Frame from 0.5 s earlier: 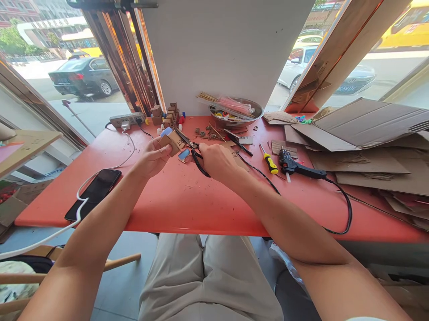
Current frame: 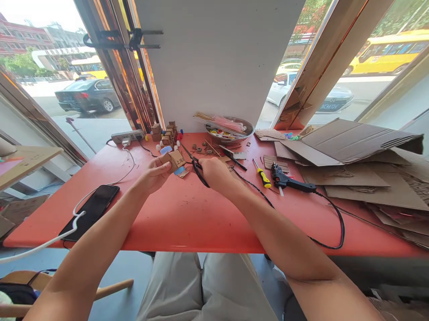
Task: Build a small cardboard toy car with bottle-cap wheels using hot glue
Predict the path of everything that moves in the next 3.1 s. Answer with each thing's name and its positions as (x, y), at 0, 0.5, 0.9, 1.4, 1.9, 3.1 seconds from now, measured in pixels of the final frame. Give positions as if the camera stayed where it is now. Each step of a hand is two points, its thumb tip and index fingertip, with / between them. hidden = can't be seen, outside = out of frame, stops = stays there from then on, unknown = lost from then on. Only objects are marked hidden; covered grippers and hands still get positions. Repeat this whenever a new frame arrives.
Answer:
cardboard axle assembly with blue bottle-cap wheels: (174, 160) (175, 168) (178, 171) (182, 182) stops
folded brown cardboard body strip: (174, 160) (176, 167) (178, 169) (183, 181) stops
black-handled scissors: (195, 164) (221, 161) (228, 165) stops
left hand: (172, 162)/(174, 155) (173, 165)/(175, 163) (179, 171)/(183, 170) (187, 188)/(185, 181) (187, 181)/(183, 176) (185, 187)/(185, 183)
right hand: (190, 164)/(194, 170) (221, 165)/(221, 162) (178, 172)/(181, 160) (189, 184)/(177, 175) (185, 186)/(182, 176) (192, 184)/(191, 186)

